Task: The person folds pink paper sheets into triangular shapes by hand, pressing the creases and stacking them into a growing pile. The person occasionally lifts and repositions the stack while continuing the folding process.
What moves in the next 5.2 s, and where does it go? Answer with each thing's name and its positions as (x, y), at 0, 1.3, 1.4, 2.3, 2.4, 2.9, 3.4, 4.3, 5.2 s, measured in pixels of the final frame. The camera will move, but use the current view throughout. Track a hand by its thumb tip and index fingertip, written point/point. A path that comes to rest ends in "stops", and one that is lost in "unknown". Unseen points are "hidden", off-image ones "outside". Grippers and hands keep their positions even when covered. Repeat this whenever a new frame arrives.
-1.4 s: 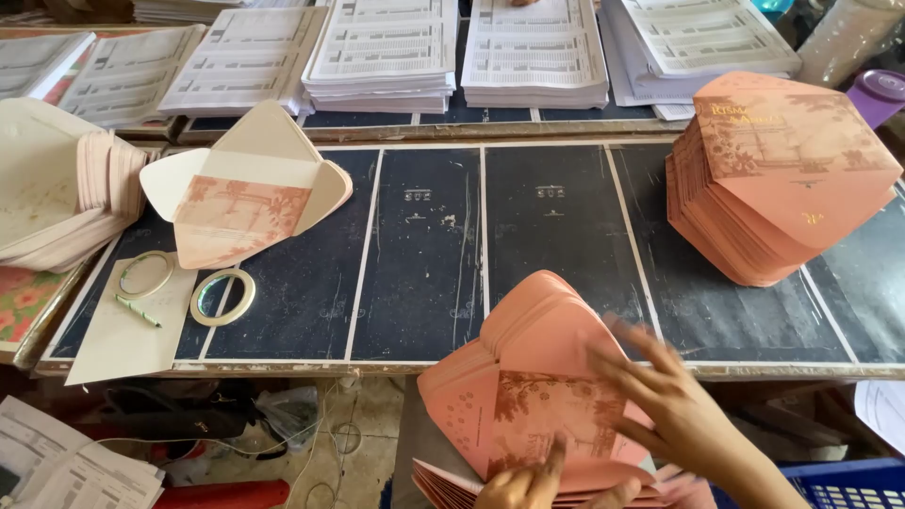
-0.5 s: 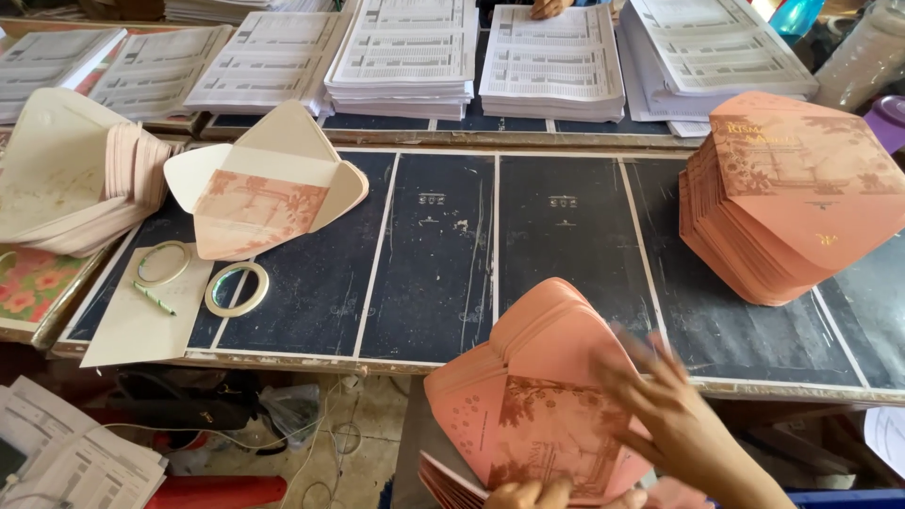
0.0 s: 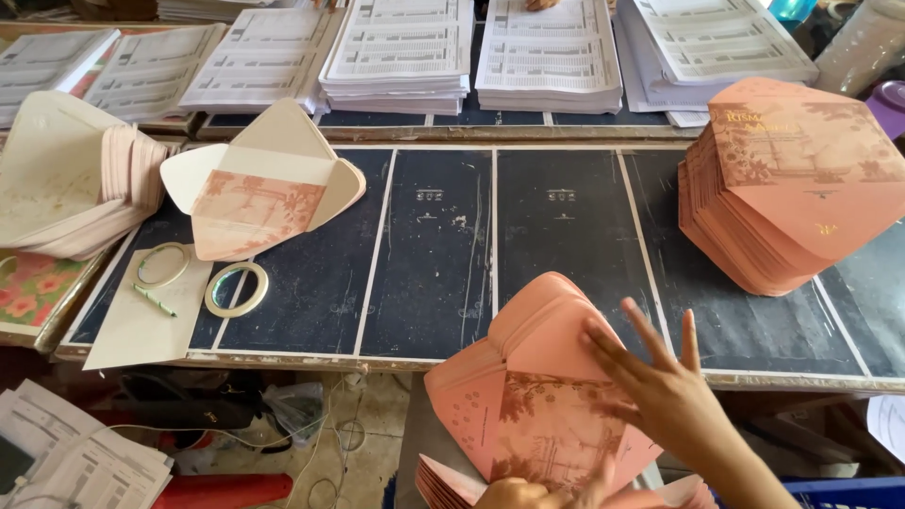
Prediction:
left hand: outside/(617, 462) outside/(612, 454) outside/(595, 494) outside (585, 496)/(596, 444) (581, 487)/(568, 432) (583, 482)/(572, 428) (593, 479)/(570, 429) (593, 477)/(571, 441)
right hand: (598, 409)/(583, 338) (593, 417)/(590, 344) (612, 394)/(588, 347) (601, 405)/(585, 367) (608, 454)/(581, 428) (608, 483)/(576, 441) (617, 447)/(581, 425) (660, 435)/(604, 428) (626, 423)/(589, 402)

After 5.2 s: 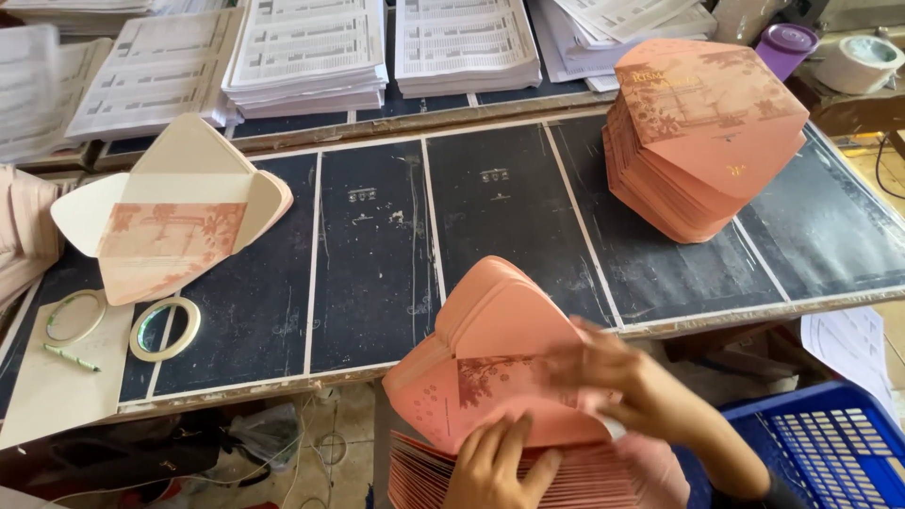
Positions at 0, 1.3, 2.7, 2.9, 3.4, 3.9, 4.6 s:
left hand: (554, 448)/(529, 418) (587, 493)/(555, 465) (588, 487)/(549, 450) (588, 489)/(584, 409) (588, 486)/(558, 408) (585, 495)/(547, 427) (581, 487)/(552, 439)
right hand: (575, 391)/(538, 378) (561, 454)/(534, 433) (560, 422)/(535, 389) (553, 374)/(537, 317) (557, 377)/(529, 317) (552, 370)/(531, 321) (576, 391)/(537, 379)

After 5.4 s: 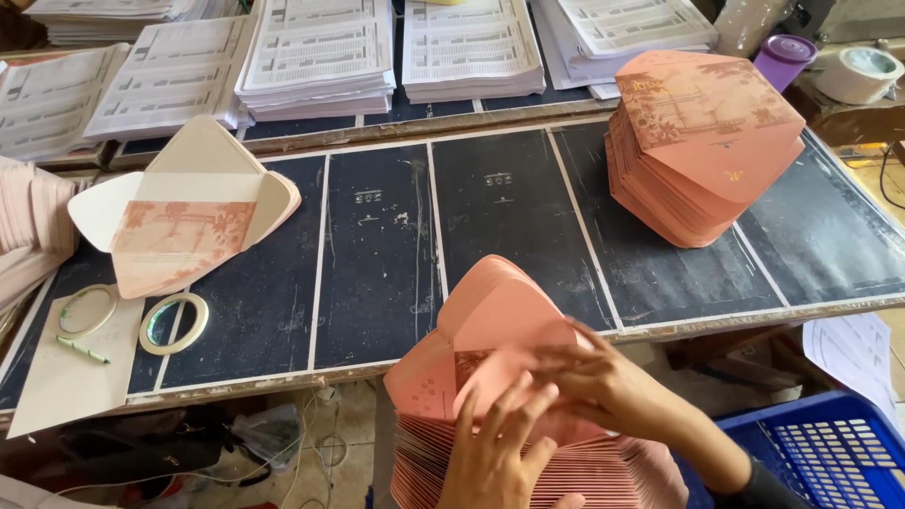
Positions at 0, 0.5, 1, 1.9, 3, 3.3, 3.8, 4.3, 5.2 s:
left hand: (588, 499)/(546, 452) (588, 498)/(554, 432) (600, 497)/(542, 452) (570, 481)/(547, 461) (580, 484)/(548, 439) (572, 479)/(545, 424) (575, 476)/(541, 401) (575, 475)/(540, 435) (578, 474)/(544, 406)
right hand: (551, 408)/(540, 392) (560, 420)/(534, 406) (568, 418)/(538, 395) (554, 378)/(528, 320) (562, 407)/(539, 389) (551, 363)/(529, 313) stops

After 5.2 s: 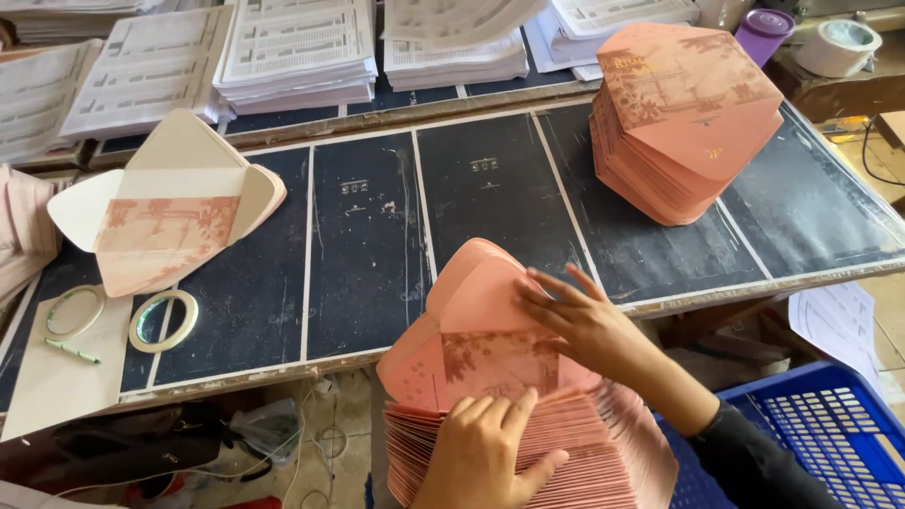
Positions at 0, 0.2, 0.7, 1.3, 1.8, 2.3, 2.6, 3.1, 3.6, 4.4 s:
left hand: (566, 457)/(531, 392) (566, 461)/(537, 413) (566, 457)/(533, 404) (565, 455)/(546, 371) (569, 459)/(539, 368) (574, 465)/(558, 371) (573, 470)/(531, 413) (571, 465)/(526, 410) stops
right hand: (541, 348)/(516, 298) (548, 406)/(522, 380) (544, 382)/(522, 375) (536, 342)/(513, 291) (536, 338)/(514, 290) (541, 344)/(514, 295) (547, 384)/(518, 370) (545, 368)/(519, 350) (541, 371)/(510, 358) (539, 348)/(517, 312)

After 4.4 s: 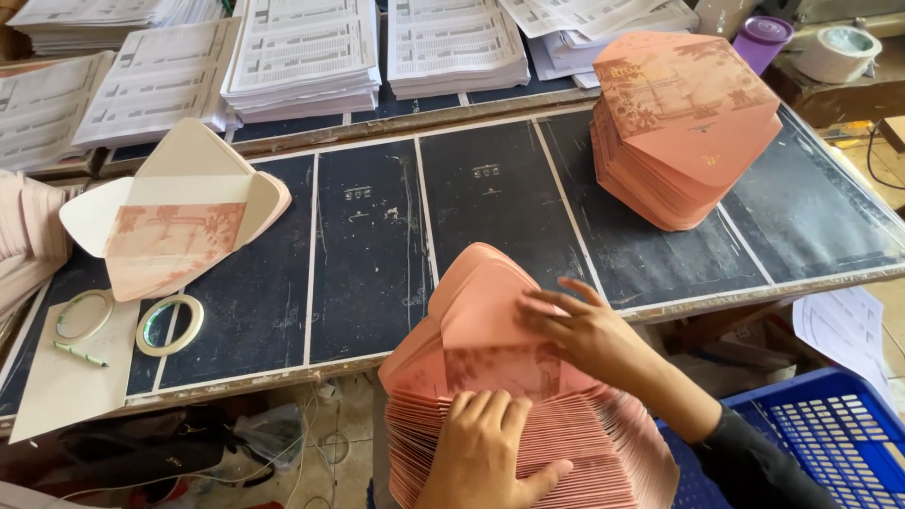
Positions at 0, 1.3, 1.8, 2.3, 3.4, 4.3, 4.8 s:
left hand: (572, 465)/(526, 410) (557, 448)/(528, 415) (561, 452)/(532, 416) (559, 444)/(533, 392) (565, 441)/(523, 408) (561, 436)/(519, 379) (563, 437)/(522, 402)
right hand: (540, 350)/(518, 314) (544, 398)/(522, 387) (549, 383)/(522, 372) (551, 342)/(539, 331) (547, 336)/(519, 304) (534, 348)/(509, 310) (543, 335)/(517, 308)

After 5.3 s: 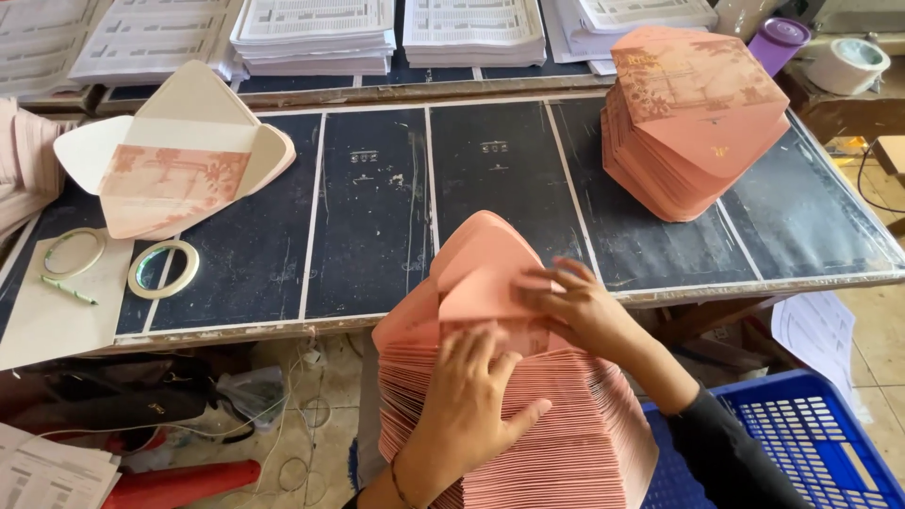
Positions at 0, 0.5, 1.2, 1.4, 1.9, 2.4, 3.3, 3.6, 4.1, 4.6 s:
left hand: (553, 403)/(513, 362) (554, 408)/(521, 361) (556, 406)/(551, 327) (555, 409)/(512, 366) (552, 410)/(517, 362) (551, 413)/(515, 371) (551, 417)/(516, 368) (552, 420)/(541, 323) (536, 410)/(521, 316) (536, 389)/(516, 315)
right hand: (536, 320)/(516, 294) (541, 335)/(518, 309) (535, 314)/(514, 254) (532, 324)/(512, 294) (532, 337)/(507, 313) (531, 350)/(500, 319) (533, 323)/(511, 305) (534, 312)/(509, 259) (527, 306)/(509, 258) (530, 305)/(512, 278)

